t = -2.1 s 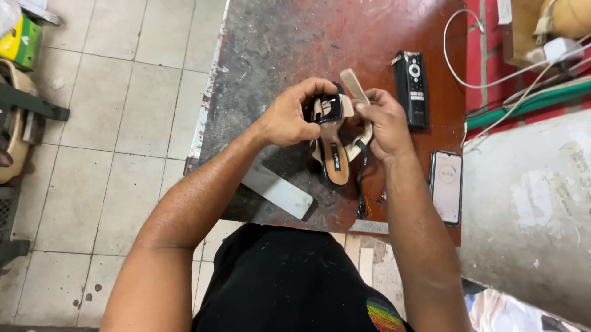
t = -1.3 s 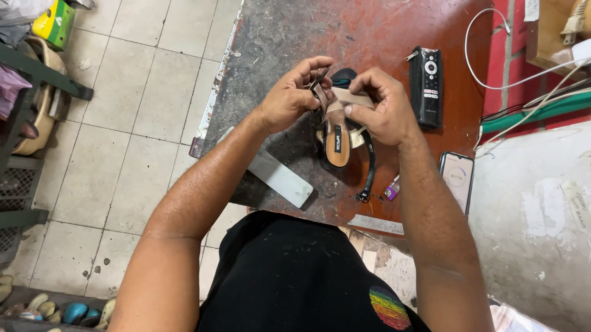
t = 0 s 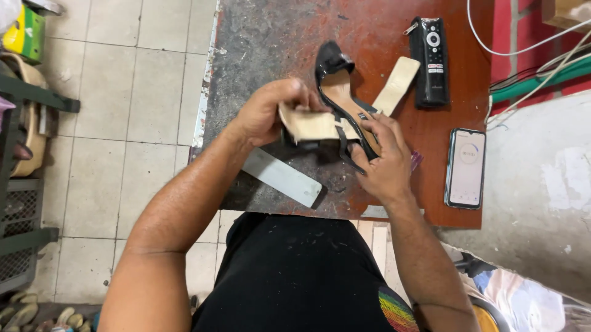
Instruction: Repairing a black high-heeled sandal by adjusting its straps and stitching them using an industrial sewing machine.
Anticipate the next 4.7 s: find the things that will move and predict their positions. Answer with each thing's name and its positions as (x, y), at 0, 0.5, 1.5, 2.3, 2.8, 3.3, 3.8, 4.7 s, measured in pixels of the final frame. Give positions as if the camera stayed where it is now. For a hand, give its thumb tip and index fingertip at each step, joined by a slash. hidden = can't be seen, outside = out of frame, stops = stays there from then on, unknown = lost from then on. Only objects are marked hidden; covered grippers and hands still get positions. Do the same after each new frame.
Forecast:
black high-heeled sandal with beige straps: (345, 103) (338, 90) (355, 143) outside outside outside outside outside
purple lighter: (416, 160) (416, 160) (434, 240) outside outside outside outside outside
left hand: (299, 87)/(305, 101) (343, 154)/(362, 101) (400, 188)/(427, 164) outside outside outside outside outside
right hand: (353, 143)/(364, 122) (380, 128)/(389, 101) (403, 226)/(415, 210) outside outside outside outside outside

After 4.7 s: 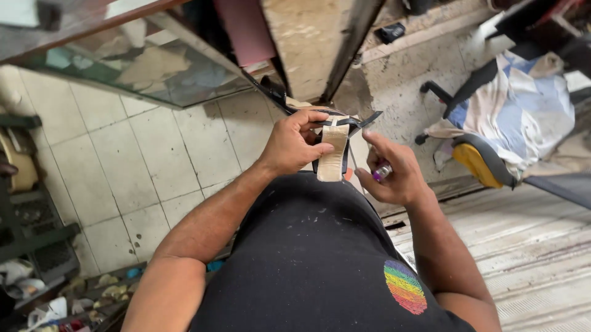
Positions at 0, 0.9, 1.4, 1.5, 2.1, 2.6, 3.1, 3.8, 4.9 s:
black high-heeled sandal with beige straps: (319, 124) outside outside outside outside outside outside outside outside
purple lighter: (381, 172) (153, 41) outside outside outside stops
left hand: (335, 149)/(328, 116) (43, 16)/outside outside outside outside outside outside outside outside
right hand: (358, 170)/(366, 132) (179, 56)/(181, 39) outside outside outside outside outside outside outside

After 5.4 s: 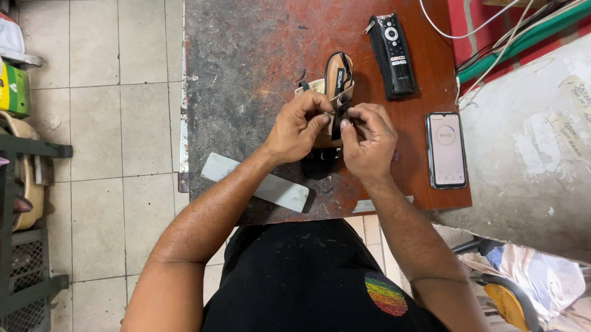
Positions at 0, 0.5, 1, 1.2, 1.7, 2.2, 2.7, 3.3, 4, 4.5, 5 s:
black high-heeled sandal with beige straps: (332, 115) (333, 110) (336, 97) (337, 96) (337, 100) (328, 115) (321, 117) (318, 116) (320, 109) (324, 113) (327, 117)
left hand: (328, 115)/(331, 110) (335, 119)/(336, 110) (354, 144)/(368, 113) (353, 144)/(369, 111) (344, 141)/(361, 105) (316, 112)/(316, 116) (279, 105)/(281, 105) (264, 105)/(269, 104) (312, 131)/(307, 121) (319, 102)/(327, 80) (326, 94)/(333, 73)
right hand: (345, 118)/(349, 110) (351, 121)/(354, 116) (370, 129)/(371, 123) (372, 123)/(384, 118) (375, 115)/(390, 106) (321, 126)/(332, 108) (312, 113)/(317, 95) (311, 110)/(308, 102) (303, 104)/(311, 96) (338, 99)/(356, 85) (327, 123)/(352, 81)

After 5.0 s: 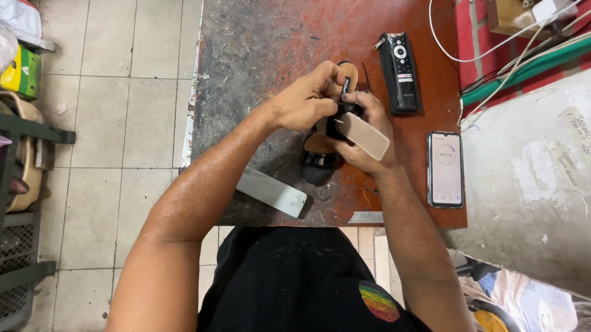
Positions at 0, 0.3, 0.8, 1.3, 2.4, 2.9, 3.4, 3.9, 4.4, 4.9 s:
black high-heeled sandal with beige straps: (331, 127) (329, 128) (329, 128) (331, 124) (332, 121) (312, 97) (311, 112) stops
left hand: (331, 105)/(341, 86) (328, 117)/(339, 105) (322, 128)/(324, 121) (319, 130)/(322, 127) (329, 144)/(322, 128) (326, 124)/(320, 115) (300, 142)/(295, 140) (304, 146)/(297, 143) (306, 151)/(301, 146) (297, 142)/(305, 136)
right hand: (331, 133)/(358, 95) (335, 142)/(365, 98) (362, 133)/(369, 134) (327, 161)/(340, 140) (329, 146)/(338, 137) (336, 110)/(339, 91) (325, 139)/(330, 123) (311, 150)/(322, 132) (323, 141)/(338, 136) (321, 137)/(337, 140)

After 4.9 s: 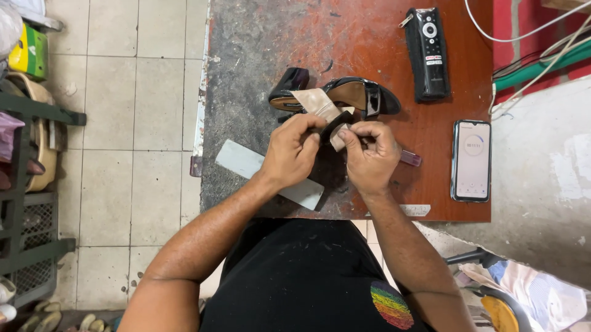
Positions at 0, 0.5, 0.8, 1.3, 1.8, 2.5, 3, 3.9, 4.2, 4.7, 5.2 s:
black high-heeled sandal with beige straps: (332, 101) (332, 100) (341, 100) (335, 74) (330, 72) (342, 59) (333, 61) (337, 56) (324, 66) (341, 60) (354, 48)
left hand: (314, 132)/(323, 125) (326, 118)/(320, 103) (311, 94)/(298, 76) (315, 92)/(316, 41) (300, 99)/(297, 44) (330, 52)/(314, 8) (320, 67)/(316, 29) (322, 40)/(317, 26) (305, 86)/(305, 83) (354, 83)/(336, 73) outside/(356, 54)
right hand: (341, 126)/(357, 130) (312, 139)/(357, 101) (324, 129)/(356, 99) (340, 91)/(350, 50) (334, 44)/(336, 20) (369, 34)/(371, 14) (345, 66)/(362, 41) (359, 74)/(356, 38) (379, 64)/(372, 28) (367, 39)/(361, 16) (424, 85)/(418, 82)

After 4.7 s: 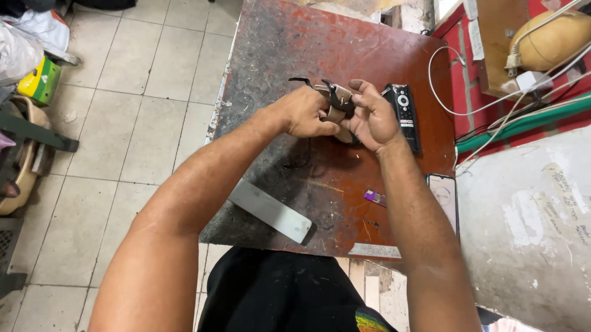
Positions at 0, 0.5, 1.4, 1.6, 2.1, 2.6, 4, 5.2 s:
black high-heeled sandal with beige straps: (334, 113) (347, 101) (318, 154) (296, 193) outside outside outside outside
left hand: (344, 130)/(330, 122) (324, 47)/(348, 105) (227, 101)/(325, 148) (164, 112)/(282, 179) outside outside (59, 132)/outside outside
right hand: (355, 99)/(351, 83) (400, 137)/(395, 136) (349, 161)/(332, 134) (354, 202)/(337, 172) (297, 331)/(305, 274) outside (107, 93)/(105, 66) outside

